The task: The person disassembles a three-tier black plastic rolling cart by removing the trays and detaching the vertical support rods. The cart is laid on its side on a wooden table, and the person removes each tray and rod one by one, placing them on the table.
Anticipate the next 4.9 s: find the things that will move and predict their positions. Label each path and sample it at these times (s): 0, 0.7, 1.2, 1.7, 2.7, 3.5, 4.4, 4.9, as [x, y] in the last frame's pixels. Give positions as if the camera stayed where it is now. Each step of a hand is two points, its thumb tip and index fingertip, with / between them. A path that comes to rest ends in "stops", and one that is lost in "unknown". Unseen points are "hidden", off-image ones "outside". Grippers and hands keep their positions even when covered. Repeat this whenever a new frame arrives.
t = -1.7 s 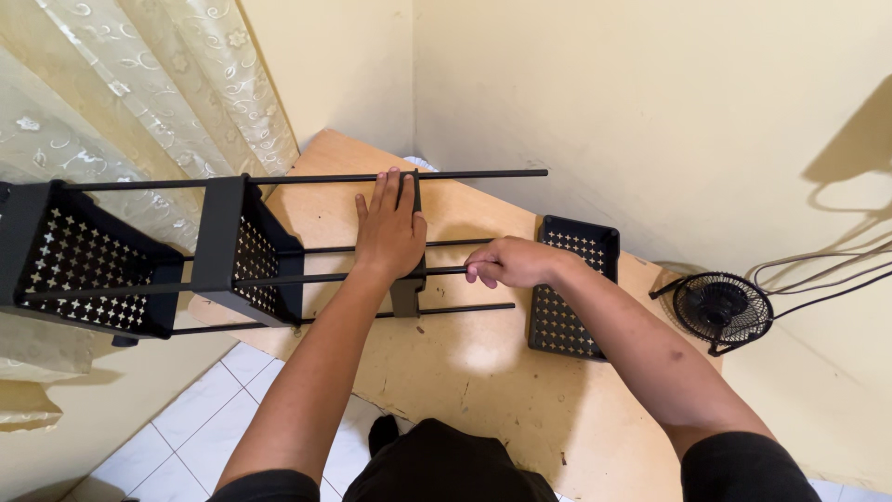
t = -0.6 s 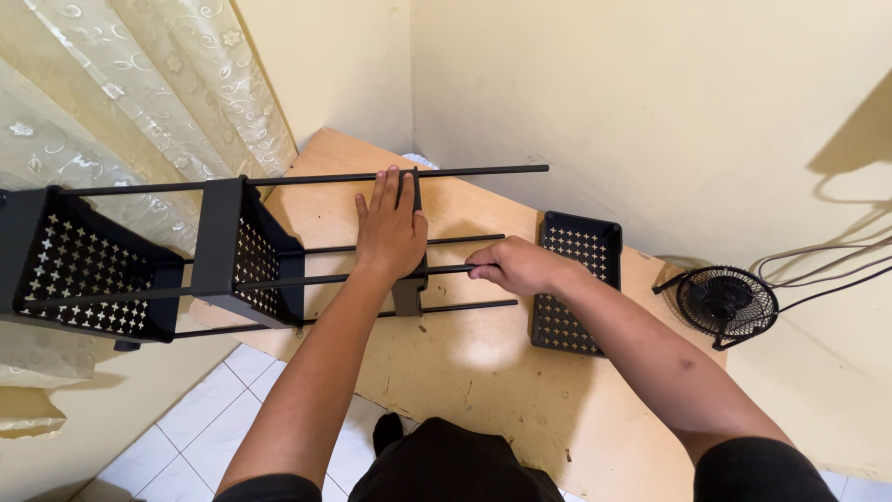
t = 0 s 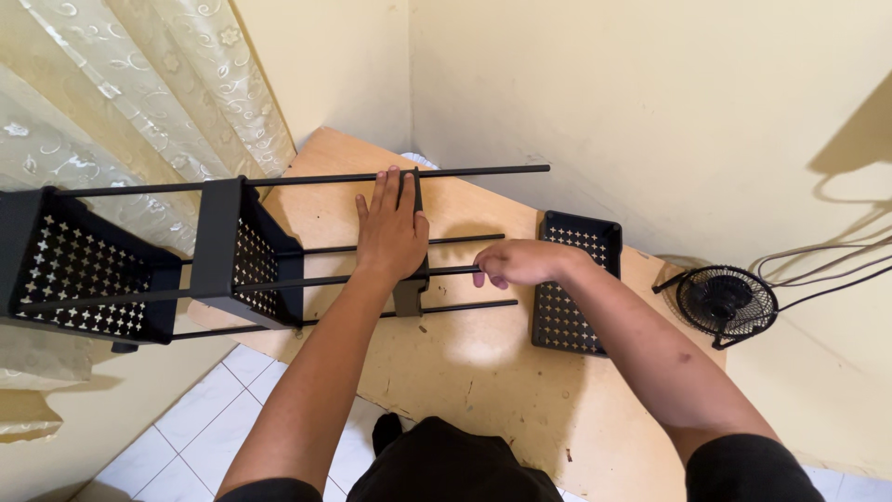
black support rod: [482, 268] [484, 266] [485, 266] [482, 261] [482, 251] stops
right hand: [483, 269]/[481, 285] [481, 277]/[477, 267] [487, 268]/[480, 264] [482, 266]/[481, 258] [481, 254]/[461, 246] [496, 255]/[471, 250] [478, 256]/[469, 248] [475, 256]/[479, 245]

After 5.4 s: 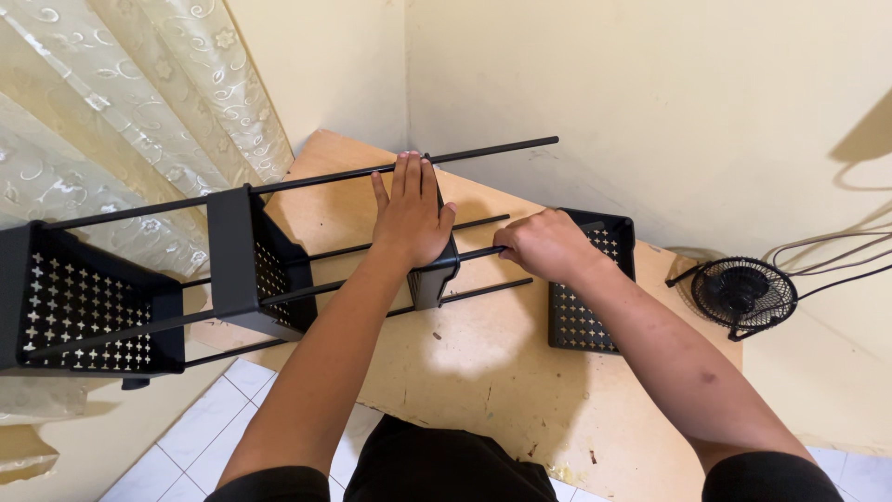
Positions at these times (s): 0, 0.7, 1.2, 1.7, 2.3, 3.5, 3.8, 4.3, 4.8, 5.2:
black support rod: [510, 248] [510, 249] [510, 247] [510, 246] [511, 247] [513, 249] [526, 248] [589, 314] [567, 328] [567, 328]
right hand: [502, 256]/[507, 248] [502, 256]/[502, 248] [508, 255]/[494, 248] [507, 261]/[499, 243] [510, 257]/[504, 245] [518, 262]/[507, 246] [535, 258]/[527, 243] [582, 315]/[593, 303] [562, 328]/[570, 320] [564, 324]/[575, 317]

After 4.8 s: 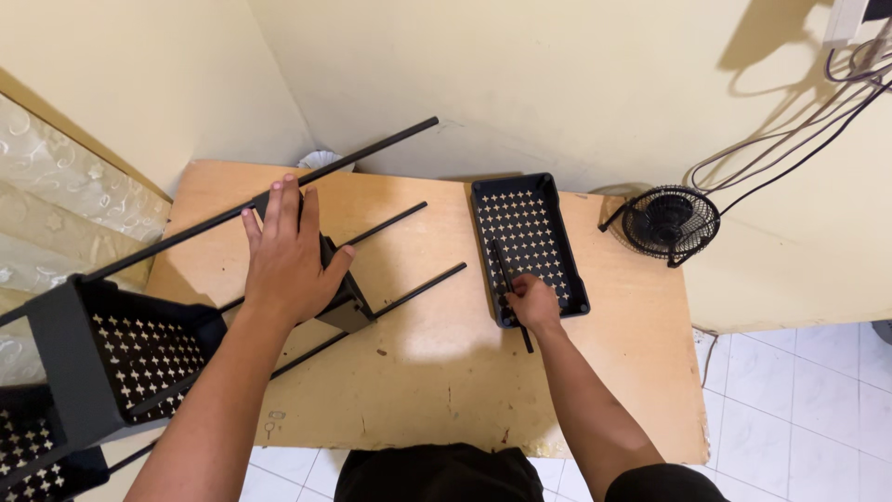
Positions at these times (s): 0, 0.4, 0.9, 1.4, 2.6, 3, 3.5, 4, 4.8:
black plastic tiered cart: [111, 356] [122, 359] [129, 354] [134, 353] stops
black support rod: [372, 149] [372, 149] [372, 149] [416, 200] [417, 203] [420, 206] [418, 210] [420, 209] [412, 206]
left hand: [351, 251]/[306, 190] [352, 259]/[311, 194] [365, 276]/[327, 201] [380, 294]/[340, 217] [383, 262]/[325, 209] [384, 266]/[326, 210] [383, 267]/[329, 212] [386, 267]/[331, 211] [379, 264]/[326, 210]
right hand: [509, 298]/[516, 286] [509, 293]/[519, 282] [506, 204]/[512, 182] [415, 209]/[404, 194] [415, 209]/[409, 204] [418, 216]/[422, 207] [411, 213]/[410, 216] [424, 213]/[419, 214] [380, 219]/[401, 213]

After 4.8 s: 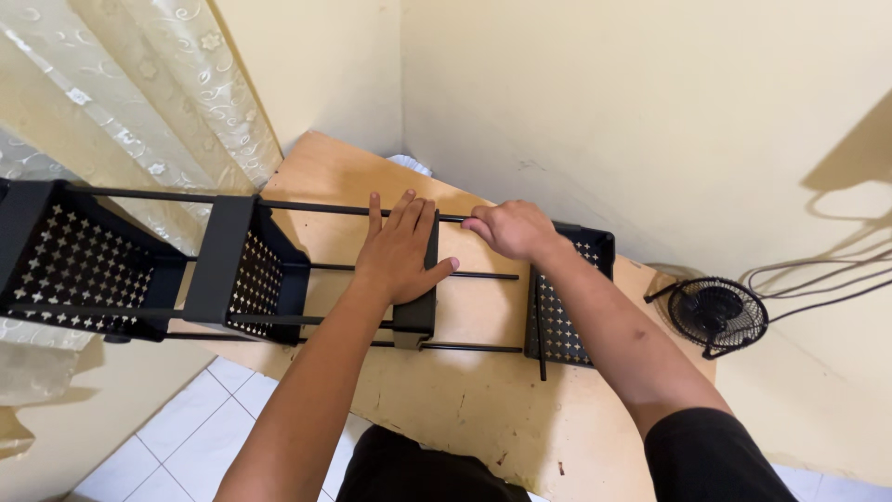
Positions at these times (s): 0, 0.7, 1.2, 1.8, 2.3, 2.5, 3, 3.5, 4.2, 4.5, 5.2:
right hand: [465, 226]/[481, 228] [485, 230]/[478, 232] [477, 234]/[486, 229] [464, 226]/[477, 241] [459, 232]/[470, 224] [468, 233]/[469, 229] [470, 231]/[477, 241] [469, 236]/[471, 224] [471, 234]/[483, 233] [477, 235]/[470, 218] [491, 235]/[487, 230]

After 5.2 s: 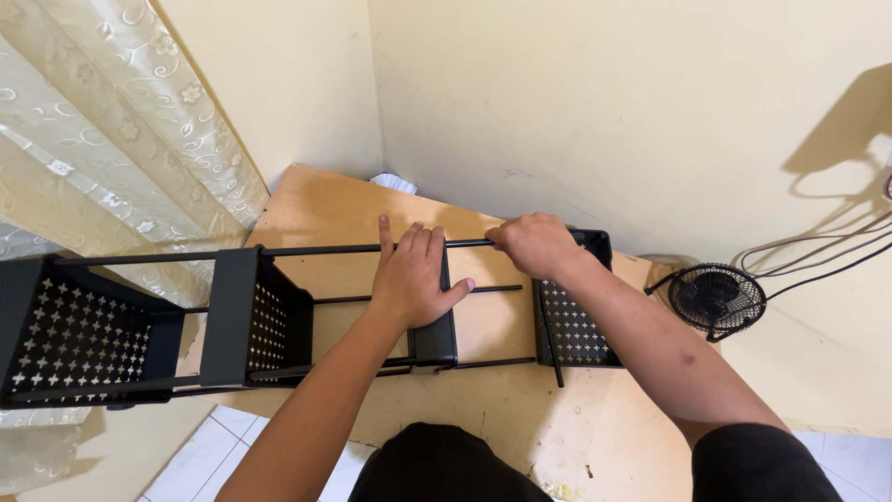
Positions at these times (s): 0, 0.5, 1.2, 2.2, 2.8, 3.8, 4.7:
right hand: [501, 247]/[496, 242] [484, 238]/[486, 251] [479, 251]/[484, 243] [488, 252]/[484, 239] [484, 248]/[482, 249] [483, 247]/[478, 244] [480, 250]/[494, 256]

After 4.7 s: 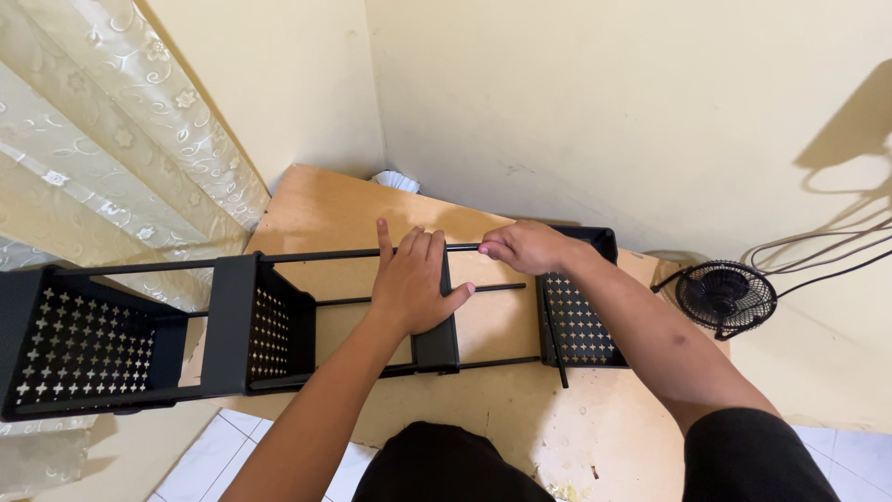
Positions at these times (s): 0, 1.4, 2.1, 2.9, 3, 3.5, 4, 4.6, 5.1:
right hand: [481, 250]/[496, 256] [481, 250]/[487, 246] [501, 249]/[494, 250] [504, 252]/[499, 255] [502, 255]/[494, 248] [505, 248]/[500, 247] stops

